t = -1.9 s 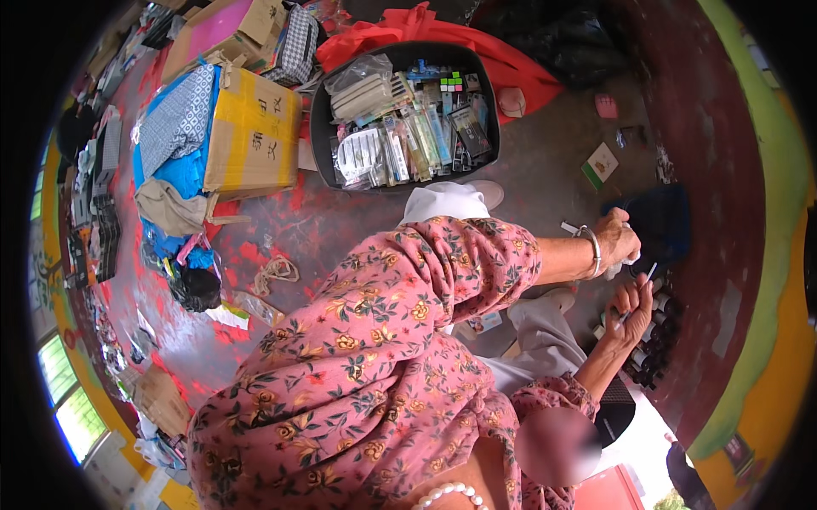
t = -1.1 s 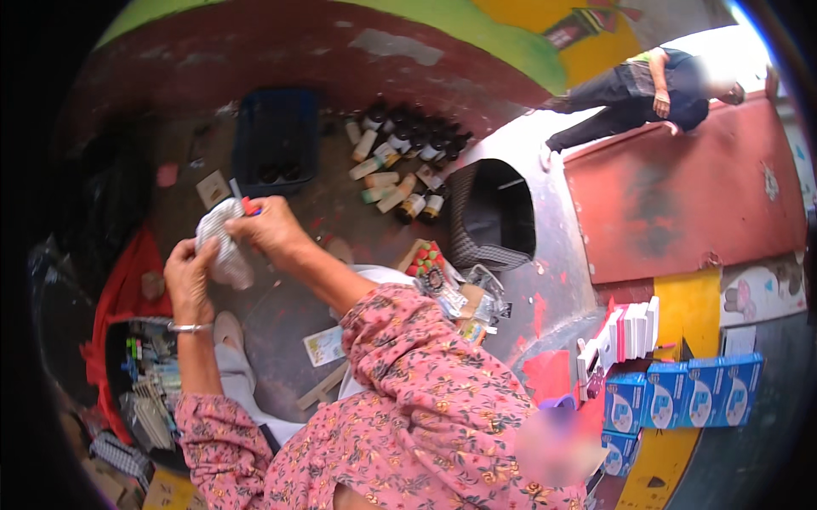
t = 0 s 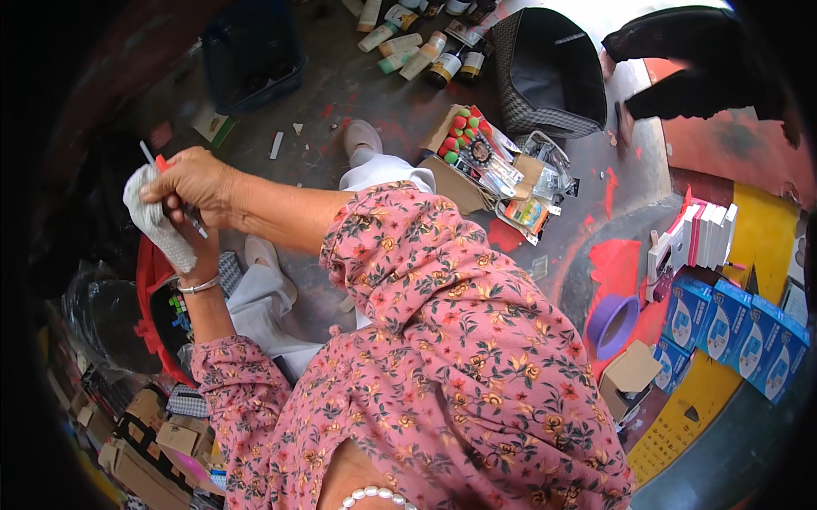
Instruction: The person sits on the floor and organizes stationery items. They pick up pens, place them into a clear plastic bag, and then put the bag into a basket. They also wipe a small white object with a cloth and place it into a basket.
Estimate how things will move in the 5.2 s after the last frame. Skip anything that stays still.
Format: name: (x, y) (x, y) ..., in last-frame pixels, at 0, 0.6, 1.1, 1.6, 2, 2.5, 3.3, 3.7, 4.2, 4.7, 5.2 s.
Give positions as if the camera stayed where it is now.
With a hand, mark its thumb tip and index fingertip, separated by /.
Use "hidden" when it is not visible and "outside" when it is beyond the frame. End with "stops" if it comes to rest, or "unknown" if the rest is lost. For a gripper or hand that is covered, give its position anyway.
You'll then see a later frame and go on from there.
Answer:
white cloth: (153, 214) (157, 211) (169, 204) (197, 198) (207, 188) (234, 77) (292, 43) (281, 51) (240, 89) stops
thin pen refill: (172, 189) (174, 189) (168, 170) (231, 170) (234, 161) (265, 35) hidden hidden (213, 132) (223, 177) (218, 189)
bunch of red and blue capped lead cases and pens: (163, 167) (164, 169) (175, 171) (198, 124) (226, 83) (272, 30) hidden hidden hidden (232, 180) (226, 191)
left hand: (169, 212)/(177, 174) (150, 214)/(160, 192) (155, 216)/(159, 195) (161, 198)/(161, 197) (147, 203)/(152, 200) (225, 192)/(230, 181) (288, 220)/(287, 213) (293, 221)/(293, 209) (118, 292)/(119, 266) (242, 382)/(240, 381) (245, 311)/(249, 321)
right hand: (146, 191)/(153, 193) (151, 198)/(158, 201) (169, 200)/(178, 190) (176, 157)/(185, 152) (183, 150)/(196, 143) (245, 54)/(260, 56) (295, 34)/(310, 34) (289, 29)/(303, 25) (182, 124)/(189, 142) (188, 165)/(194, 184) (198, 174)/(202, 194)

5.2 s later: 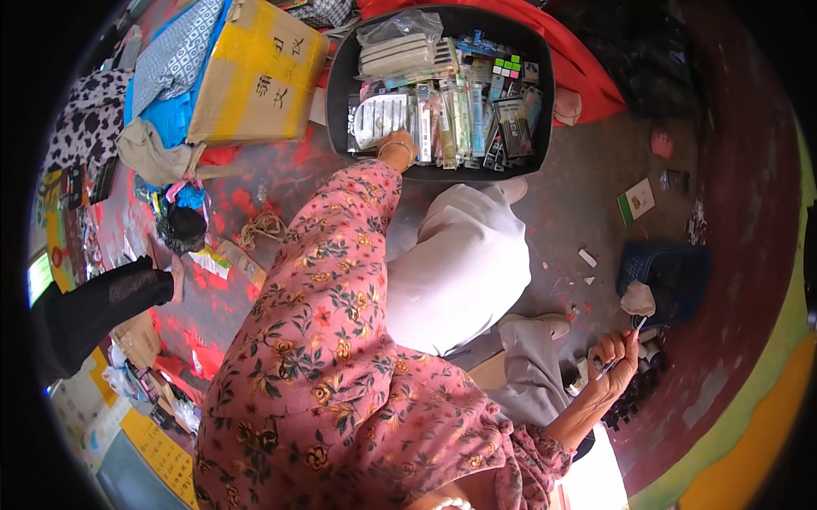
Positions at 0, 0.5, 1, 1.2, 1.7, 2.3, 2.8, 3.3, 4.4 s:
flat black stationery pack: (513, 127) (513, 127) (513, 127) (508, 126) (487, 135) (515, 130) (513, 132) (501, 137) (501, 137)
left hand: (419, 150)/(401, 144) (401, 145)/(393, 140) (425, 129)/(416, 113) (486, 147)/(513, 118) (474, 163)/(502, 148) (514, 162)/(507, 123) (495, 165)/(502, 133) (422, 107)/(424, 110) (462, 158)/(444, 144)

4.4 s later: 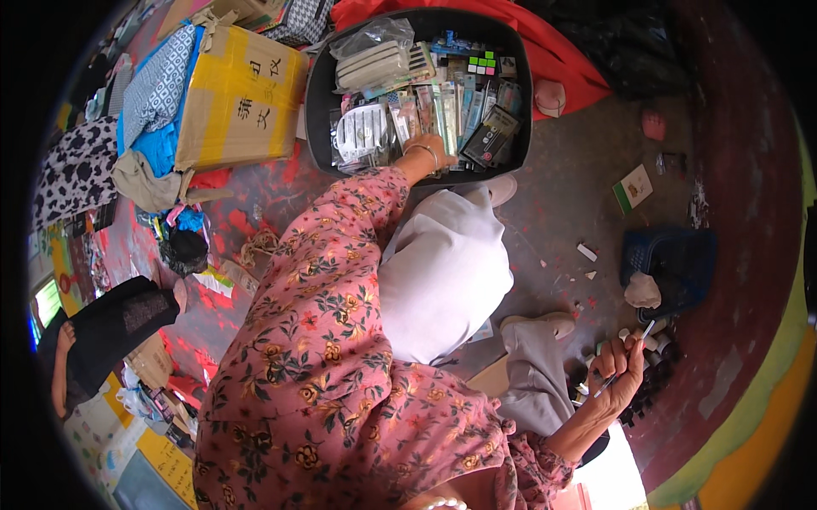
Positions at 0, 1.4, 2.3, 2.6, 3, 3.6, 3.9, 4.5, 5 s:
thin pen refill: (625, 357) (630, 322) (627, 307) (632, 301) (648, 289) (644, 306) (645, 303) (644, 303) (644, 315)
bunch of red and blue capped lead cases and pens: (622, 362) (633, 330) (617, 329) (629, 314) (619, 309) (627, 327) (637, 316) (635, 317) (628, 328)
left hand: (453, 162)/(433, 149) (450, 112)/(451, 87) (658, 322)/(641, 317) (660, 292)/(643, 304) (654, 264)/(645, 303) (661, 317)/(652, 325) (651, 336)/(654, 314) (641, 331)/(642, 325) (642, 337)/(647, 332)
right hand: (644, 342)/(633, 342) (642, 325)/(631, 311) (644, 302)/(633, 293) (653, 290)/(641, 275) (640, 289)/(637, 281) (671, 318)/(648, 288) (680, 332)/(663, 287) (681, 337)/(678, 300) (694, 351)/(695, 320)

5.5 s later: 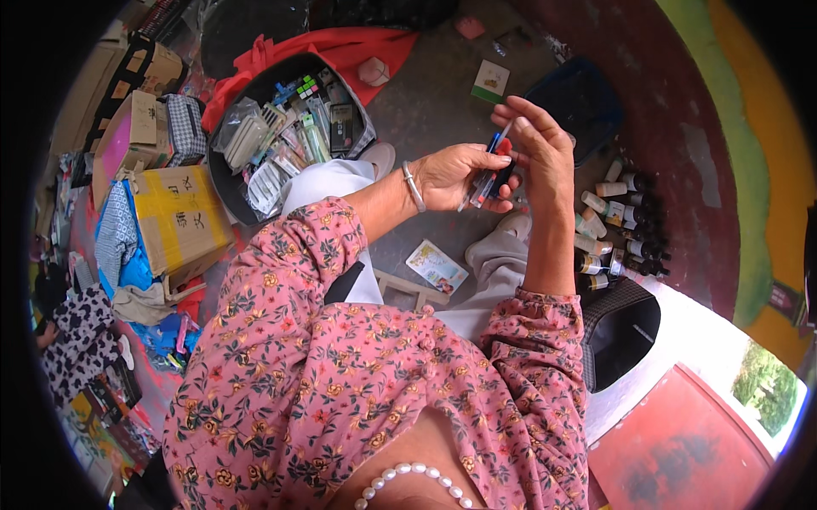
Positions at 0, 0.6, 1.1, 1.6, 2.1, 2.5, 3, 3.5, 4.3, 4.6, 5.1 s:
thin pen refill: (489, 159) (501, 162) (514, 167) (524, 162) (516, 162) (558, 177) (556, 179) hidden hidden hidden (513, 173)
bunch of red and blue capped lead cases and pens: (490, 171) (494, 180) (508, 174) (505, 181) (500, 173) (495, 175) (480, 166) (476, 170) (500, 167) (485, 155) (480, 164)
left hand: (504, 154)/(518, 162) (513, 176)/(527, 186) (513, 193)/(515, 201) (515, 160)/(537, 186) (508, 148)/(530, 182) (506, 147)/(524, 177) (495, 134)/(514, 159) (496, 133)/(517, 159) (511, 135)/(518, 146) (497, 124)/(513, 137) (504, 148)/(505, 164)
right hand: (521, 118)/(511, 104) (534, 117)/(530, 119) (560, 119)/(550, 121) (583, 123)/(566, 124) (571, 121)/(554, 120) (585, 130)/(572, 127) (543, 140)/(536, 140) (519, 137)/(515, 135) (513, 141)/(513, 140) (522, 132)/(520, 126) (540, 123)/(507, 129)

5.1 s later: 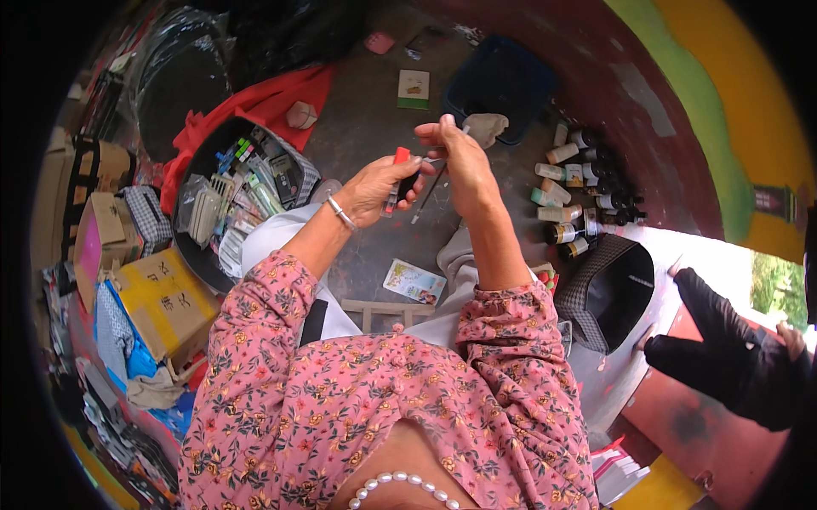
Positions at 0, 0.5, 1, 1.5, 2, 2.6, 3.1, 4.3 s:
thin pen refill: (437, 176) (409, 180) (407, 157) (355, 123) (356, 124) (367, 129) (393, 128) (400, 169)
bunch of red and blue capped lead cases and pens: (402, 178) (402, 181) (394, 184) (376, 145) (379, 149) (391, 151) (412, 150) (397, 194)
left hand: (420, 155)/(427, 169) (415, 157)/(423, 179) (403, 140)/(415, 154) (377, 130)/(384, 110) (374, 117)/(386, 108) (386, 115)/(395, 116) (409, 123)/(415, 125) (419, 181)/(412, 187)
right hand: (447, 119)/(420, 135) (412, 127)/(395, 135) (421, 121)/(397, 142) (429, 134)/(416, 142) (417, 145)/(417, 145) (410, 159)/(412, 151) (429, 140)/(431, 142) (404, 150)/(394, 159)

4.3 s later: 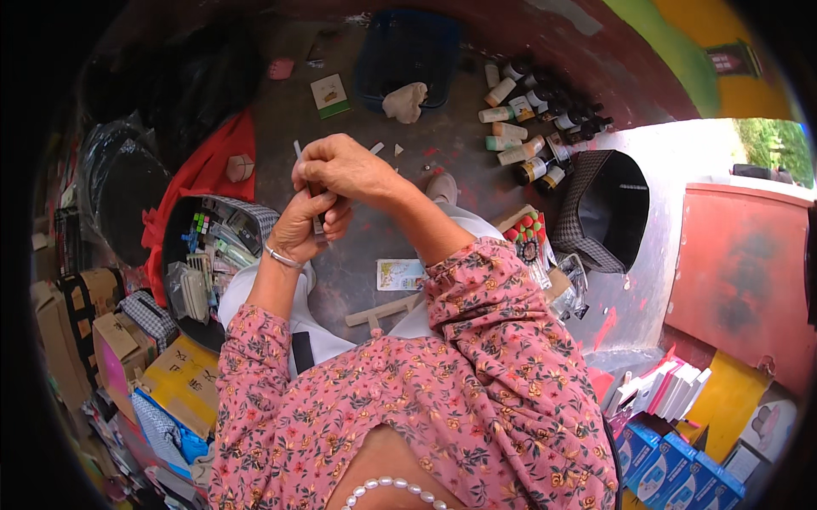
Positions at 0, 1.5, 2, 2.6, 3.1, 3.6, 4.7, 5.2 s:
thin pen refill: (308, 187) (259, 183) (309, 183) (306, 176) (144, 301) (195, 214) (353, 129) (316, 138)
bunch of red and blue capped lead cases and pens: (315, 212) (278, 198) (308, 200) (309, 192) (157, 302) (216, 222) (292, 156) (273, 165)
left hand: (329, 190)/(327, 198) (268, 165)/(283, 166) (283, 159)/(316, 173) (313, 164)/(313, 172) (131, 285)/(141, 282) (197, 197)/(204, 204) (297, 124)/(304, 138) (279, 132)/(292, 160)
right hand: (304, 169)/(302, 181) (307, 136)/(300, 149) (297, 137)/(298, 156) (302, 120)/(299, 136) (317, 122)/(310, 143) (303, 130)/(298, 149) (333, 85)/(332, 104) (323, 96)/(317, 107)

